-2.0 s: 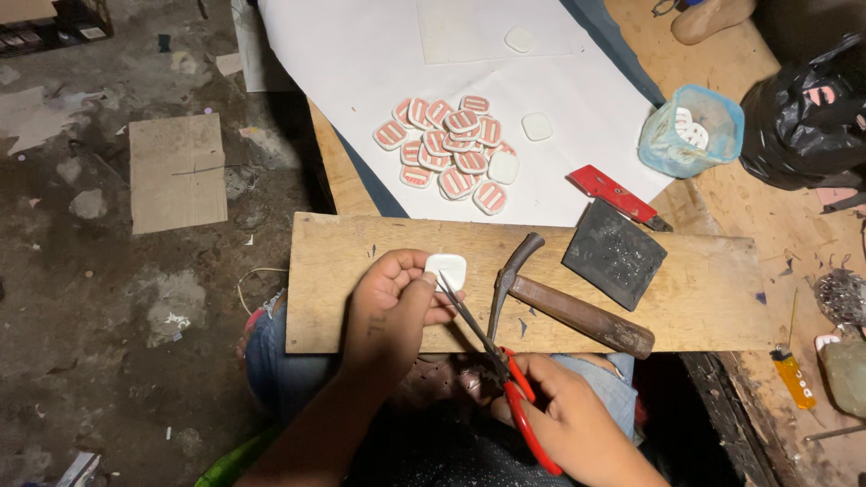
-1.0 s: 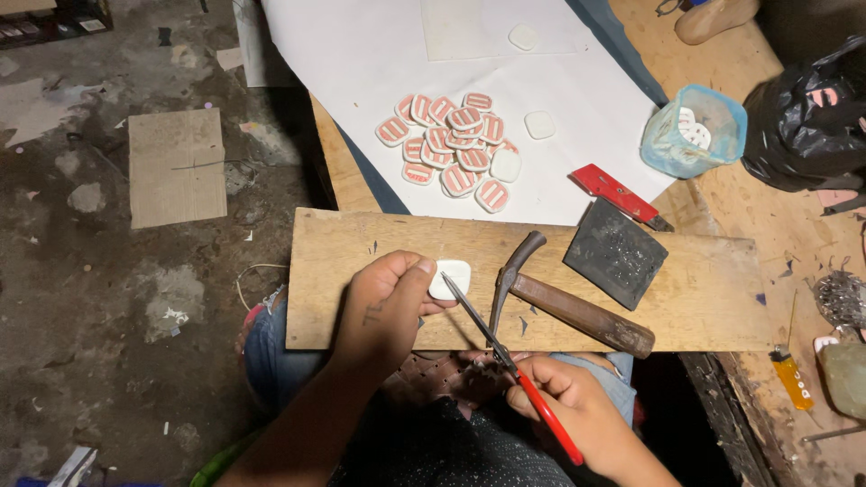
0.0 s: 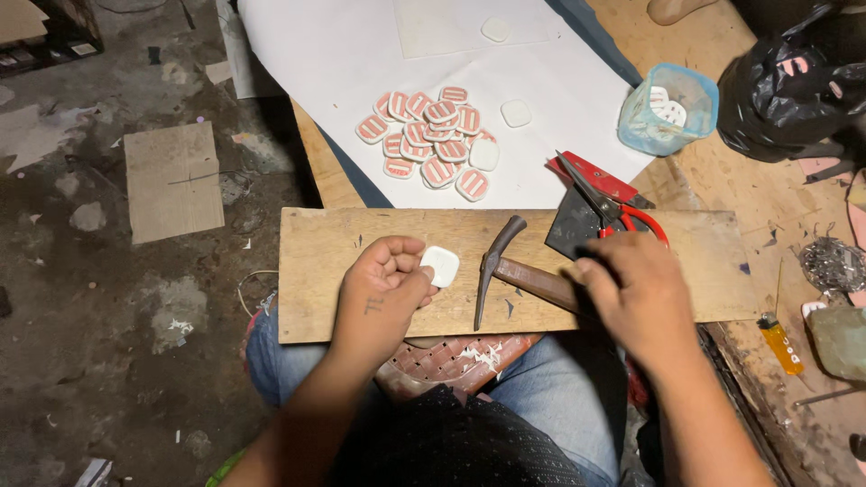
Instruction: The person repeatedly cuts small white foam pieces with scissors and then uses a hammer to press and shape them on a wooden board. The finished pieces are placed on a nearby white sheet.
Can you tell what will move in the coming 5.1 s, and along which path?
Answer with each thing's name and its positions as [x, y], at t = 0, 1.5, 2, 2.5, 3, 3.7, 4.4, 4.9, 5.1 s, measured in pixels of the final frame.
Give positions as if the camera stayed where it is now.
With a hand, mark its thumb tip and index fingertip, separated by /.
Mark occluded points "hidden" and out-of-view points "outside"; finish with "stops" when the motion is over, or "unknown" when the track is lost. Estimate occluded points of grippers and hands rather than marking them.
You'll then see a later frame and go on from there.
wooden-handled hammer: [530, 279] [533, 369] [533, 383] [558, 320] [523, 371] [532, 369] [518, 260] [513, 260] [500, 305]
small white foam piece: [438, 266] [484, 303] [460, 296] [485, 314] [474, 295] [479, 310] [448, 265] stops
left hand: [429, 272]/[423, 251] [470, 304]/[477, 294] [451, 304]/[452, 273] [476, 310]/[478, 289] [461, 299]/[457, 292] [460, 310]/[459, 316] [443, 288]/[447, 282] [448, 288]/[441, 275] [445, 286]/[439, 275]
right hand: [579, 268]/[592, 249] [503, 359]/[506, 332] [499, 374]/[507, 353] [504, 326]/[505, 306] [491, 362]/[492, 333] [485, 363]/[505, 351] [497, 281]/[506, 261] [488, 284]/[499, 269] [494, 313]/[475, 275]

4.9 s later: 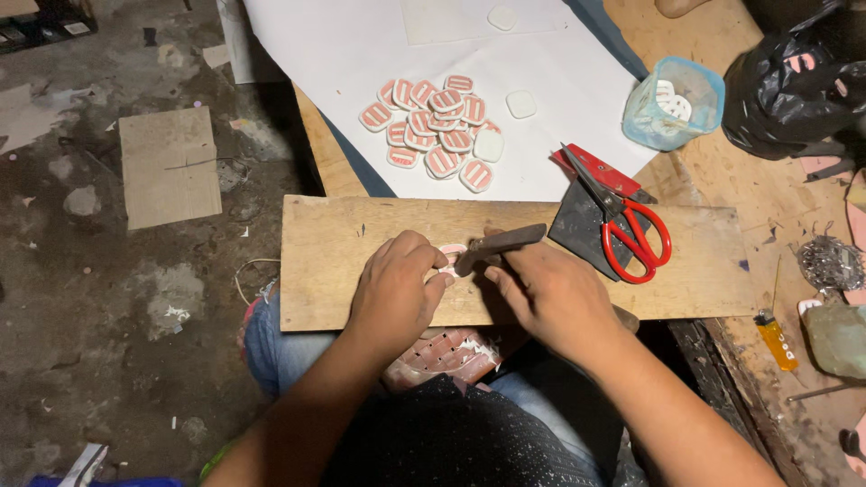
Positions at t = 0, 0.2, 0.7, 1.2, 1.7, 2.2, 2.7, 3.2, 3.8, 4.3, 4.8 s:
wooden-handled hammer: [514, 252] [500, 296] [497, 279] [529, 253] [532, 320] [536, 310] [511, 336] [523, 319] [528, 317] [514, 332] [509, 335]
small white foam piece: [449, 260] [452, 257] [449, 257] [453, 255] [458, 253] [470, 280] [462, 263] [466, 270] [457, 280] [457, 278] [463, 291]
left hand: [448, 279]/[441, 265] [446, 277]/[440, 266] [447, 282]/[441, 277] [451, 276]/[444, 255] [442, 259]/[448, 247] [452, 280]/[463, 268] [445, 268]/[453, 261] [453, 280]/[461, 250] [454, 284]/[458, 268] [446, 274]/[458, 262] [453, 290]/[472, 279]
right hand: [489, 276]/[500, 261] [494, 305]/[476, 266] [475, 287]/[472, 249] [532, 266]/[529, 229] [505, 322]/[509, 279] [500, 323]/[498, 290] [492, 334]/[493, 289] [504, 331]/[496, 289] [498, 328]/[495, 293] [496, 341]/[488, 299] [487, 339]/[482, 295]

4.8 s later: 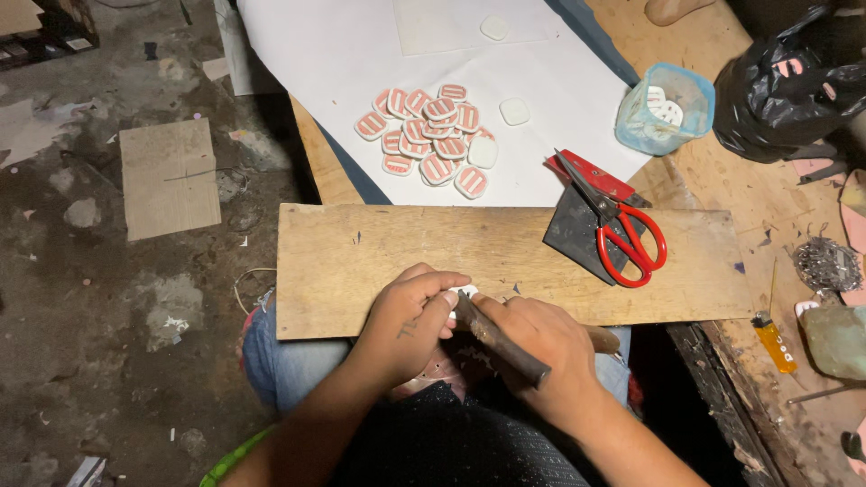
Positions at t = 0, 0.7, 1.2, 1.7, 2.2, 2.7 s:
wooden-handled hammer: [506, 341] [543, 262] [507, 303] [507, 308] [502, 290] [497, 293]
small white foam piece: [460, 298] [452, 282] stops
left hand: [450, 296]/[469, 286] [434, 309]/[450, 287] [446, 305]/[445, 293] [443, 301]/[445, 289] [445, 306]/[448, 293] [449, 308]/[444, 305]
right hand: [485, 345]/[479, 301] [526, 293]/[532, 265] [501, 327]/[492, 277] [502, 335]/[487, 283] [485, 309]/[486, 266] [479, 311]/[477, 266]

